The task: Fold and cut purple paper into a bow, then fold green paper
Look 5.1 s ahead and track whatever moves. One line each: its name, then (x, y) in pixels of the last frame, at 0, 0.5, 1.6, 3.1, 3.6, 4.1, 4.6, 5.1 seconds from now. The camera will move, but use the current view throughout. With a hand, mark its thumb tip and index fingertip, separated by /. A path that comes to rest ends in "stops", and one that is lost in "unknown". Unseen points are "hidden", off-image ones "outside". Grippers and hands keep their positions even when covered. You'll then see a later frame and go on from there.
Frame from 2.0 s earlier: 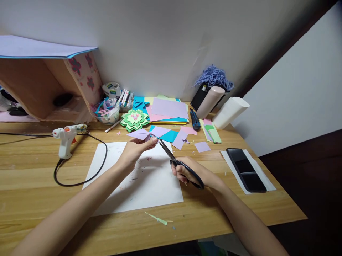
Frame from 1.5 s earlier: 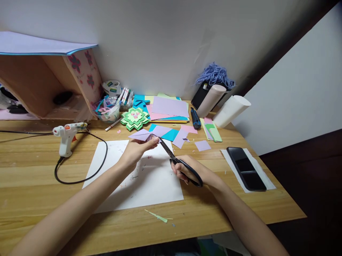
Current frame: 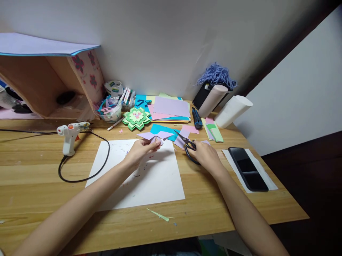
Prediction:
folded purple paper bow: (156, 137) (166, 149) (162, 147) (164, 148) stops
left hand: (161, 142)/(160, 143) (169, 155)/(169, 155) (166, 150)/(165, 151) (167, 151)/(166, 157) (167, 151)/(167, 156) (168, 153)/(167, 154) (169, 151)/(168, 156) (169, 154)/(168, 151)
right hand: (185, 148)/(192, 152) (178, 145)/(174, 148) (171, 152)/(173, 149) (167, 156)/(169, 159) (168, 155)/(170, 155) (168, 156)/(171, 150) (168, 156)/(169, 154) (170, 154)/(169, 149)

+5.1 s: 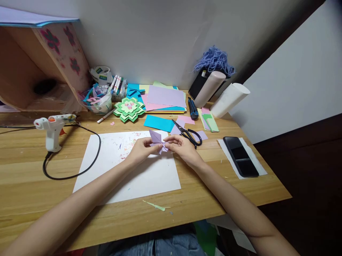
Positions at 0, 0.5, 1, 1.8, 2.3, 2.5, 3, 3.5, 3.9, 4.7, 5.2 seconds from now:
right hand: (165, 145)/(164, 141) (164, 145)/(164, 146) (164, 145)/(166, 148) (164, 145)/(165, 147) (164, 145)/(165, 147) (163, 145)/(165, 149) (163, 149)/(164, 147) stops

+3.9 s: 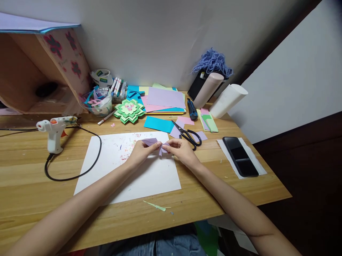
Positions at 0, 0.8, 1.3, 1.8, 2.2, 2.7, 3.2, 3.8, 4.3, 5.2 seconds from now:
left hand: (162, 143)/(161, 147) (162, 144)/(162, 148) (163, 146)/(160, 149) (163, 146)/(162, 149) (163, 146)/(162, 149) (163, 146)/(162, 150) (161, 146)/(159, 150) (162, 145)/(159, 148) (163, 147)/(161, 150) (164, 155)/(165, 152)
right hand: (163, 147)/(163, 148) (163, 146)/(165, 148) (163, 147)/(164, 148) (164, 146)/(165, 149) (164, 147)/(164, 149) (163, 147)/(165, 149) (163, 149)/(165, 151) (162, 150)/(165, 154) (164, 146)/(167, 156) (163, 147)/(163, 146)

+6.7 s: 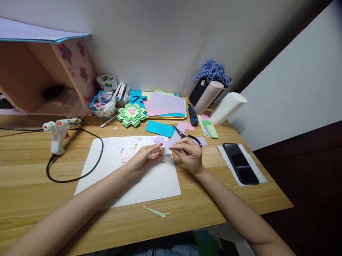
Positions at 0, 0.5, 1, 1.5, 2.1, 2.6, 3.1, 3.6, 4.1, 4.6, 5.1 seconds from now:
left hand: (161, 144)/(163, 146) (162, 145)/(158, 152) (164, 150)/(162, 156) (164, 150)/(163, 153) (165, 153)/(163, 149) (164, 147)/(161, 154) stops
right hand: (173, 149)/(170, 147) (170, 156)/(162, 156) (168, 158)/(163, 161) (165, 157)/(164, 158) (163, 152)/(166, 152) (164, 153)/(166, 153) (166, 151)/(167, 153) (166, 151)/(167, 152) (166, 149)/(170, 146) (166, 149)/(165, 151) (166, 150)/(166, 152)

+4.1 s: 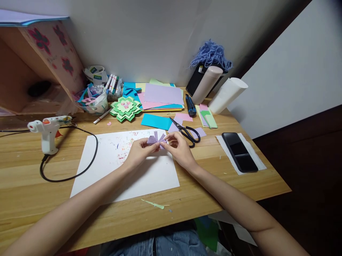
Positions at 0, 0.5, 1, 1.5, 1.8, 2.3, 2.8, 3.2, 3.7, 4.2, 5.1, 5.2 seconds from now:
right hand: (162, 142)/(166, 139) (162, 142)/(161, 145) (161, 144)/(162, 146) (161, 143)/(161, 145) (162, 145)/(161, 146) (162, 146)/(162, 147) (162, 145)/(163, 147) (163, 146)/(162, 143) (163, 144)/(163, 145) stops

